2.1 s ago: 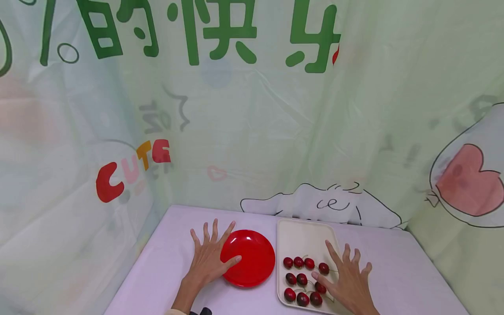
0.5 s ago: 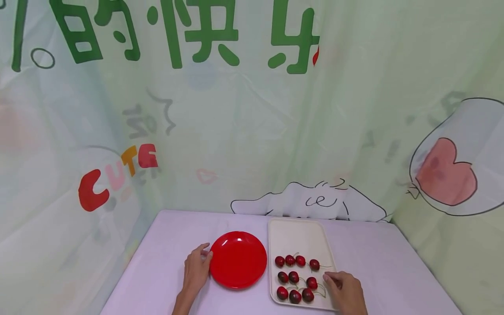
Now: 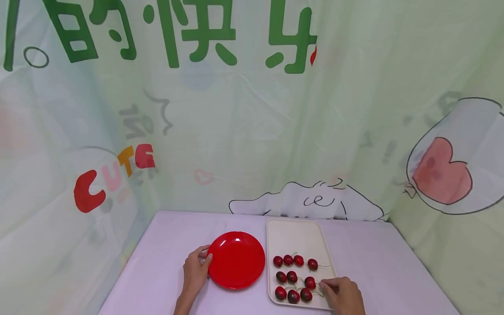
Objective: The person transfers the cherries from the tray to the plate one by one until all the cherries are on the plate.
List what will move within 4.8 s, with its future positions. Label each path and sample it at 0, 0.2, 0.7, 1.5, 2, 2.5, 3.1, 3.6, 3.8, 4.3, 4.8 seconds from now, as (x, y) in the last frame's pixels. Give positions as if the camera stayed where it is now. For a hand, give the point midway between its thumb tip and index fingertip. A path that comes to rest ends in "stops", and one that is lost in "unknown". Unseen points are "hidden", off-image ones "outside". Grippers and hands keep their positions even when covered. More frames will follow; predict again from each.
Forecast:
pair of red cherries: (309, 289) (309, 289) (309, 289) (312, 287) (311, 285) (313, 283) (312, 280) (310, 278) (309, 279) (305, 276) (302, 276)
right hand: (332, 285) (331, 287) (332, 288) (335, 281) (336, 280) (339, 278) (339, 276) (337, 275) (335, 275) (331, 273) (328, 272)

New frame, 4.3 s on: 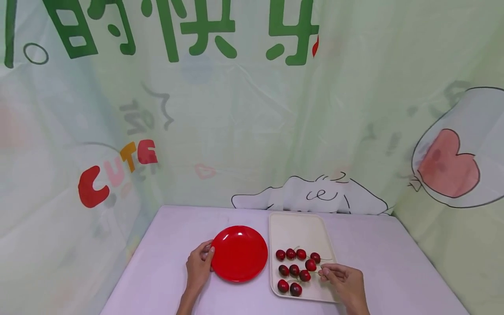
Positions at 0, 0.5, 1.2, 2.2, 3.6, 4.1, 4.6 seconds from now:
pair of red cherries: (308, 270) (304, 270) (297, 266) (287, 260) (272, 251) (264, 246) (252, 246)
right hand: (334, 267) (330, 266) (323, 261) (313, 253) (297, 246) (289, 241) (277, 239)

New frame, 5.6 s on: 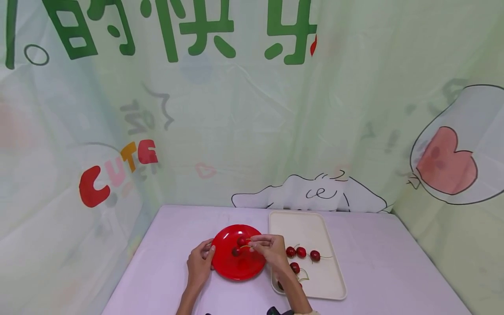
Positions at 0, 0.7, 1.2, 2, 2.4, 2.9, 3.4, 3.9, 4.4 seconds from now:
pair of red cherries: (239, 247) (231, 248) (227, 250) stops
right hand: (264, 239) (256, 239) (251, 241) (248, 240) stops

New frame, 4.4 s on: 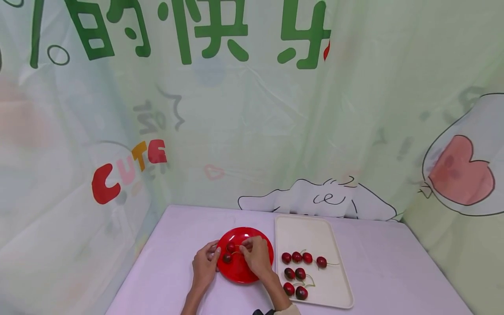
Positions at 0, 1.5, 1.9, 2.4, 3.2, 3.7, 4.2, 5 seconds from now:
right hand: (252, 244) (279, 240) (290, 242) (304, 245) (322, 254) (328, 261) (327, 269) (323, 279)

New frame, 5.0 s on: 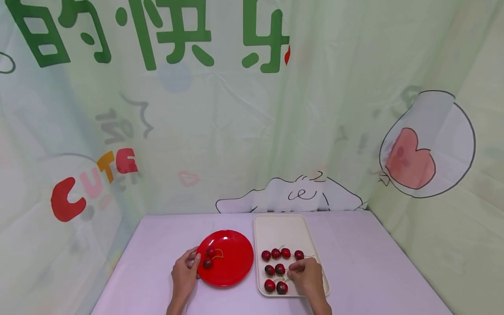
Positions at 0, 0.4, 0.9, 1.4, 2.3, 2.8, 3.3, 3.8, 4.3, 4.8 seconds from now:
pair of red cherries: (281, 278) (281, 278) (281, 279) (280, 279) (281, 279) (281, 275) (280, 269) (279, 270) (277, 269) (275, 266)

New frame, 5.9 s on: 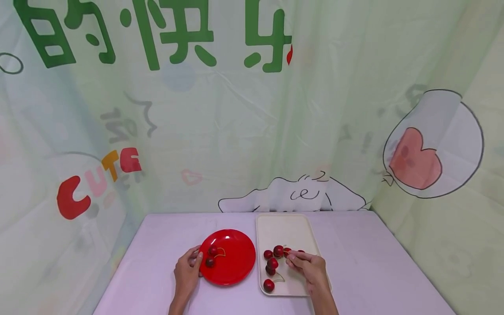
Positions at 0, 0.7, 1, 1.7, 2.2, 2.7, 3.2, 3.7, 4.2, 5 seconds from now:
pair of red cherries: (276, 258) (273, 253) (263, 252) (249, 255) (237, 257) (231, 259) (229, 259) stops
right hand: (301, 254) (297, 251) (288, 249) (274, 250) (262, 249) (256, 249) (253, 250) stops

